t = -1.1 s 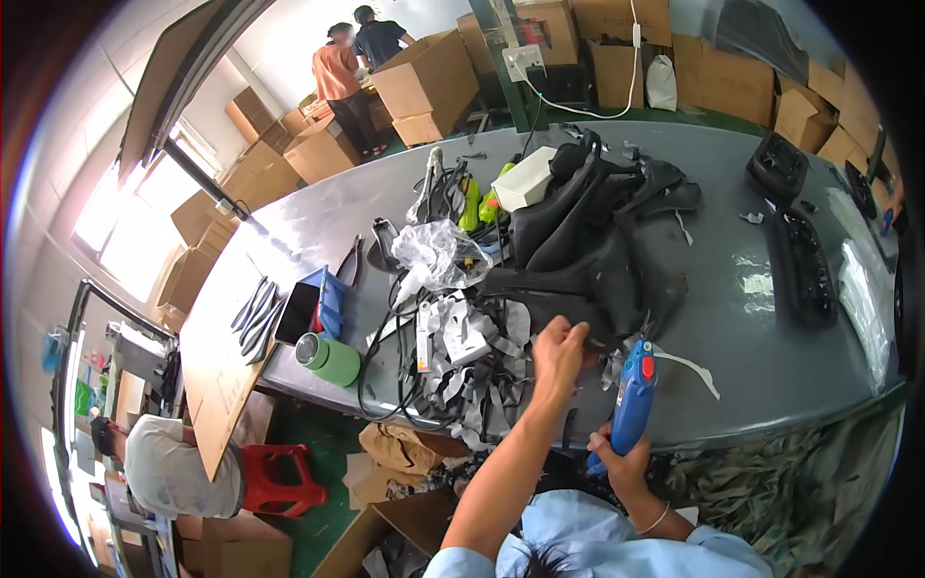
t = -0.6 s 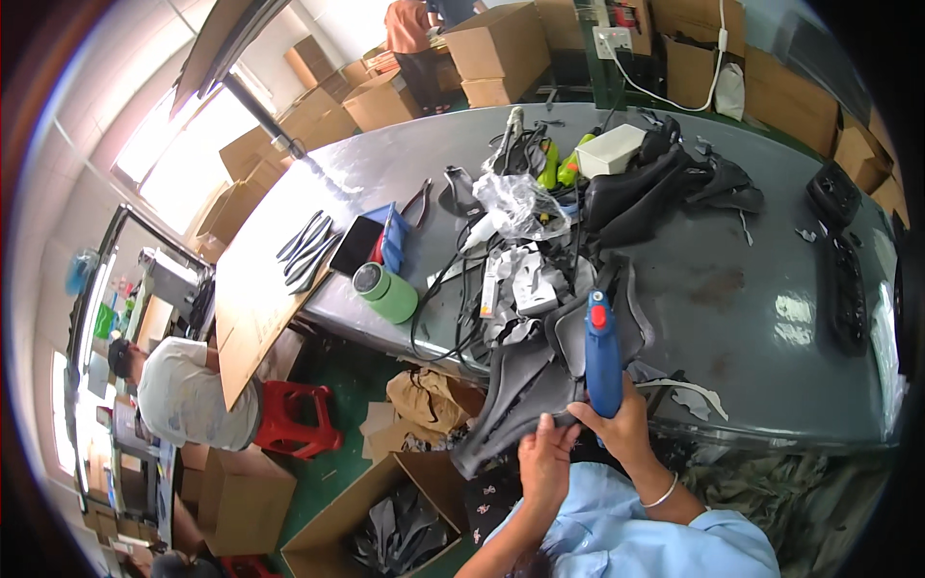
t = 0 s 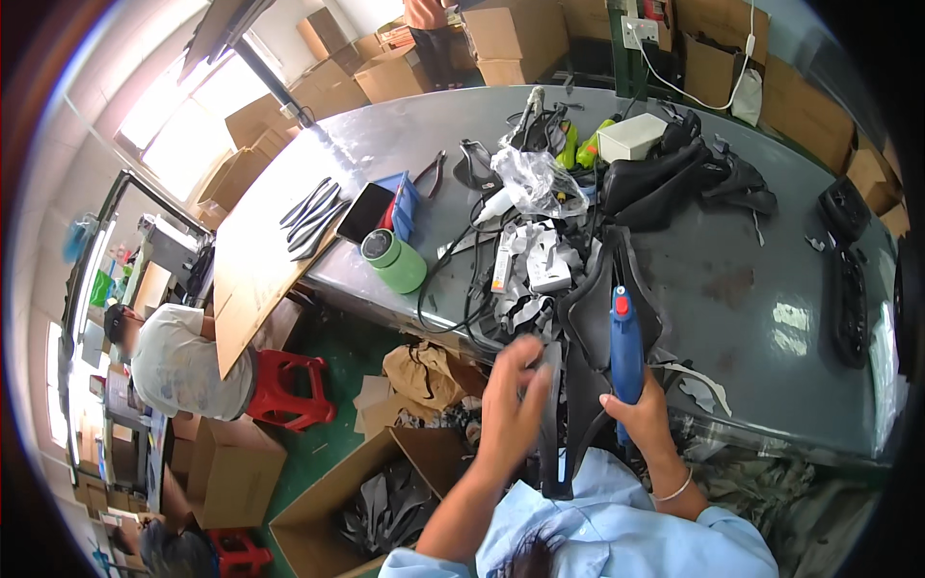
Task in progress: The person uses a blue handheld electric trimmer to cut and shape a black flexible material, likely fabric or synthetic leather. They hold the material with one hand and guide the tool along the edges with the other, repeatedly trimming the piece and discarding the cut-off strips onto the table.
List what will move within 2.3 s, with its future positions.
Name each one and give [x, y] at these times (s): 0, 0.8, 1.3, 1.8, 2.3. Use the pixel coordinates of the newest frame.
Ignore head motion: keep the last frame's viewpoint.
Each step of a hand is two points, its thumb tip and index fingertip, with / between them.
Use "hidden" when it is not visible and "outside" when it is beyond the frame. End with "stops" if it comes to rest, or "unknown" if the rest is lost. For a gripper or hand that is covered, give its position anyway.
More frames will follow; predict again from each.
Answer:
blue electric trimmer: [626, 348] [624, 353] [519, 440] [507, 464] [508, 441]
black split saddle-shaped piece: [574, 412] [562, 415] [444, 417] [432, 414] [467, 403]
left hand: [557, 377]/[545, 353] [523, 407]/[519, 390] [428, 438]/[417, 417] [431, 455]/[413, 439] [473, 453]/[447, 430]
right hand: [604, 398]/[621, 377] [608, 409]/[617, 375] [530, 485]/[560, 453] [526, 506]/[550, 478] [521, 481]/[553, 455]

